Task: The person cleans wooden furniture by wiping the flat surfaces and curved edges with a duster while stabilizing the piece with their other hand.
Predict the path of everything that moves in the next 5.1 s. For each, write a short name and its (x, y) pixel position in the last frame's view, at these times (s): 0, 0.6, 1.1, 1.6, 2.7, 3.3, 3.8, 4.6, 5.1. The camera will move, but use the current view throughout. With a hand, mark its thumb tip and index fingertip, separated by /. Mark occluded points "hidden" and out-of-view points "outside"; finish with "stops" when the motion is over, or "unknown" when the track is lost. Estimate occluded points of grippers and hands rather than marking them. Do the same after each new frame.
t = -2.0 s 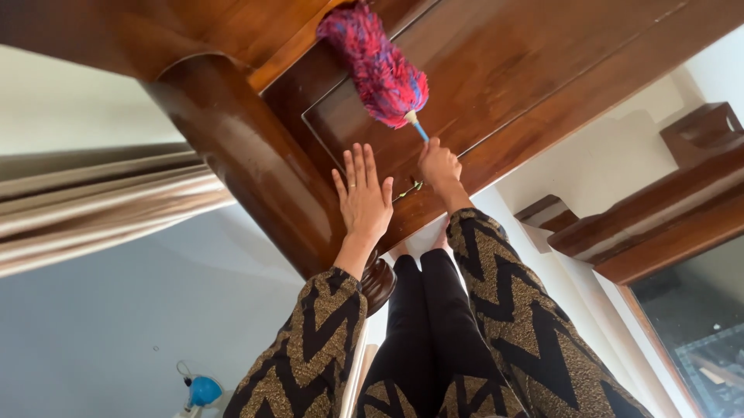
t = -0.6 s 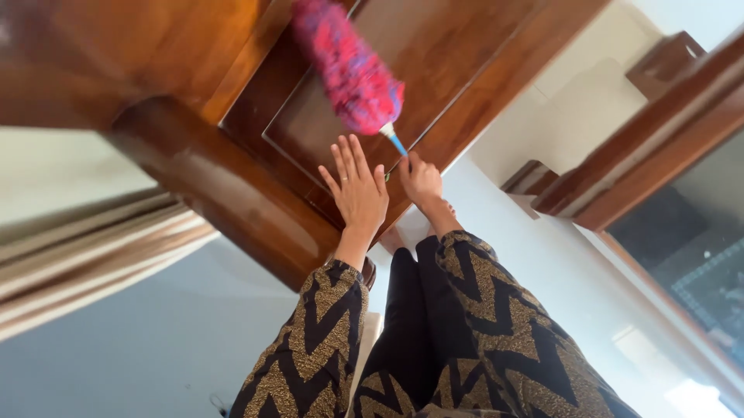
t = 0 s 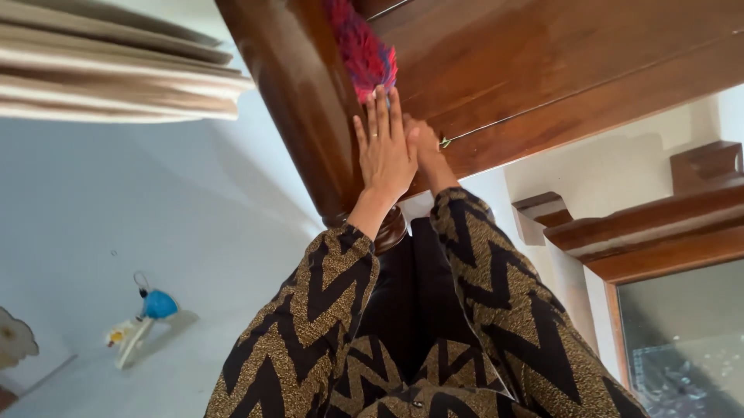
pink and purple duster with blue handle: (366, 60) (404, 53) (453, 20) (456, 33) (285, 134) (284, 108) (338, 50) (414, 35) (407, 36)
left hand: (415, 128)/(390, 90) (411, 133)/(388, 96) (416, 139)/(394, 102) (417, 142)/(394, 104) (342, 171)/(305, 142) (337, 176)/(298, 153) (354, 162)/(320, 131) (397, 153)/(371, 114) (400, 152)/(375, 113)
right hand: (396, 127)/(404, 126) (429, 112)/(434, 115) (463, 80)/(463, 84) (457, 107)/(454, 114) (352, 167)/(354, 165) (349, 152)/(362, 152) (391, 115)/(399, 121) (431, 115)/(435, 125) (426, 119)/(429, 128)

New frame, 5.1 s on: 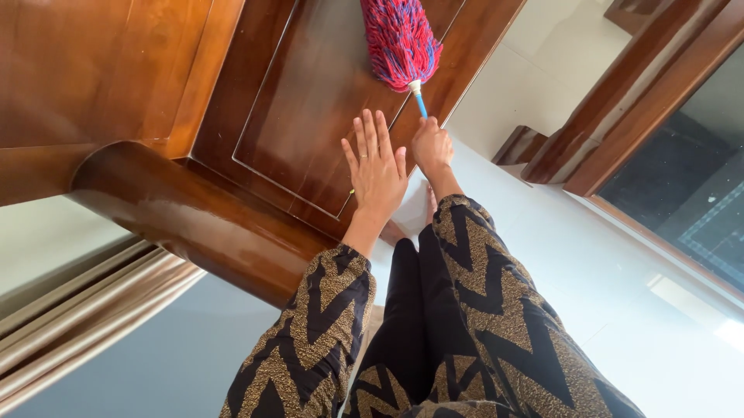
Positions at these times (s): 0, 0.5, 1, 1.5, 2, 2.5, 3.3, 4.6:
pink and purple duster with blue handle: (401, 44) (392, 53) (269, 125) (276, 110) (327, 66) (354, 47) (347, 56) (309, 107)
left hand: (402, 148)/(377, 112) (390, 162)/(364, 128) (326, 167)/(290, 145) (325, 171)/(291, 145) (354, 164)/(326, 133) (360, 166)/(335, 134) (360, 168)/(336, 136) (354, 170)/(327, 140)
right hand: (422, 120)/(425, 129) (416, 132)/(419, 142) (342, 162)/(351, 167) (336, 151)/(349, 156) (376, 120)/(386, 129) (387, 109)/(393, 119) (376, 128)/(381, 139) (354, 162)/(356, 162)

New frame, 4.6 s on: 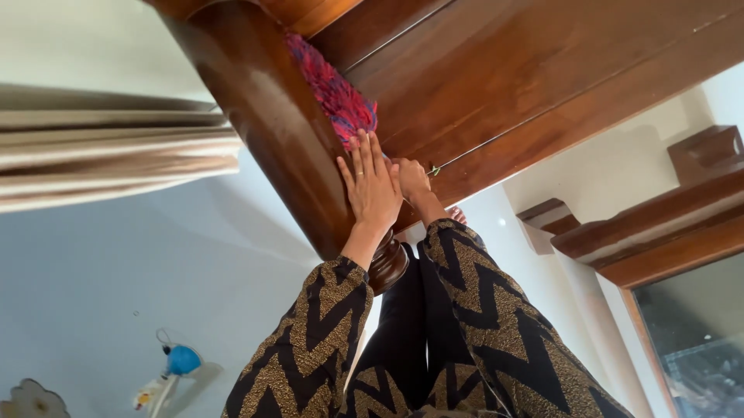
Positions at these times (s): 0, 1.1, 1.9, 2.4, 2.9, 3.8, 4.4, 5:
pink and purple duster with blue handle: (346, 107) (381, 65) (401, 56) (405, 57) (376, 71) (343, 99) (366, 68) (403, 52)
left hand: (394, 164)/(368, 134) (399, 178)/(378, 146) (398, 177)/(376, 146) (398, 176)/(377, 145) (399, 176)/(374, 145) (400, 173)/(376, 138) (394, 174)/(369, 142) (405, 179)/(384, 148)
right hand: (388, 161)/(389, 162) (412, 130)/(415, 139) (420, 124)/(420, 135) (420, 127)/(420, 140) (414, 139)/(417, 149) (383, 159)/(391, 159) (408, 123)/(415, 135) (425, 117)/(428, 133)

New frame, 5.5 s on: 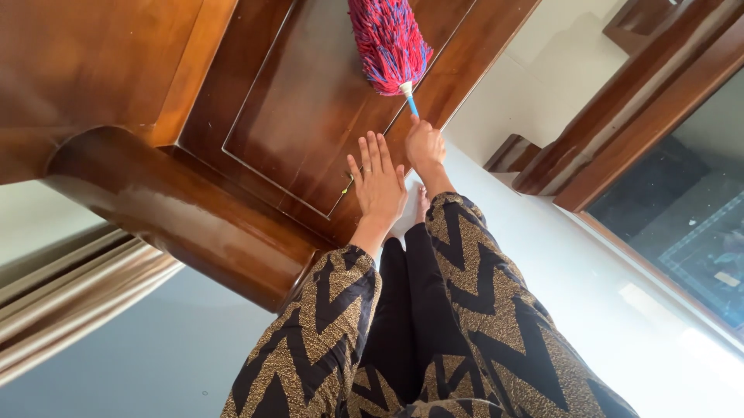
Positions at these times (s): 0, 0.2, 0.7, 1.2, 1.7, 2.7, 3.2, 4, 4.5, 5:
pink and purple duster with blue handle: (391, 49) (396, 50) (398, 48) (329, 199) (349, 205) (404, 151) (467, 89) (469, 77) (365, 193) (365, 209)
left hand: (401, 167)/(377, 136) (400, 169)/(378, 137) (385, 176)/(358, 147) (373, 235)/(337, 216) (405, 245)/(369, 225) (436, 234)/(402, 222) (464, 201)/(433, 178) (463, 185)/(434, 157) (435, 210)/(399, 193) (425, 230)/(390, 219)
right hand: (414, 117)/(417, 132) (417, 119)/(418, 135) (420, 121)/(420, 135) (399, 238)/(407, 239) (411, 262)/(416, 247) (461, 198)/(470, 202) (501, 160)/(508, 169) (498, 154)/(504, 167) (440, 210)/(451, 210) (436, 221)/(446, 220)

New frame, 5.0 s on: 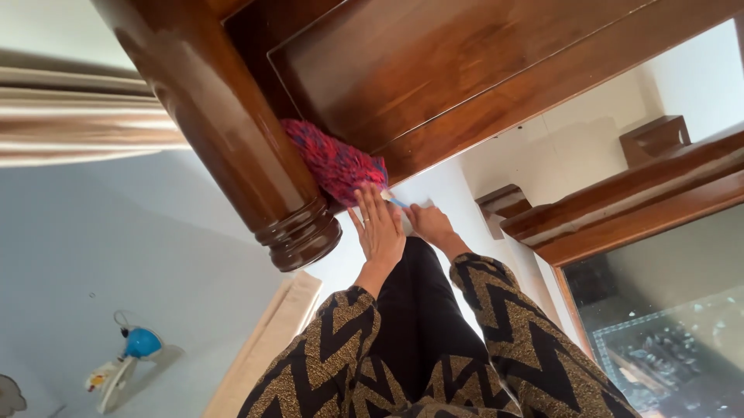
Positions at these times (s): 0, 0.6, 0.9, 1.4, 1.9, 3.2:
pink and purple duster with blue handle: (349, 172) (358, 114) (413, 79) (473, 77) (501, 79) (336, 182)
left hand: (397, 209)/(371, 185) (391, 192)/(364, 170) (404, 185)/(380, 159) (436, 166)/(421, 131) (448, 166)/(438, 129) (381, 204)/(354, 181)
right hand: (406, 211)/(414, 216) (404, 165)/(410, 172) (438, 148)/(440, 157) (470, 151)/(469, 164) (480, 151)/(474, 166) (394, 229)/(399, 228)

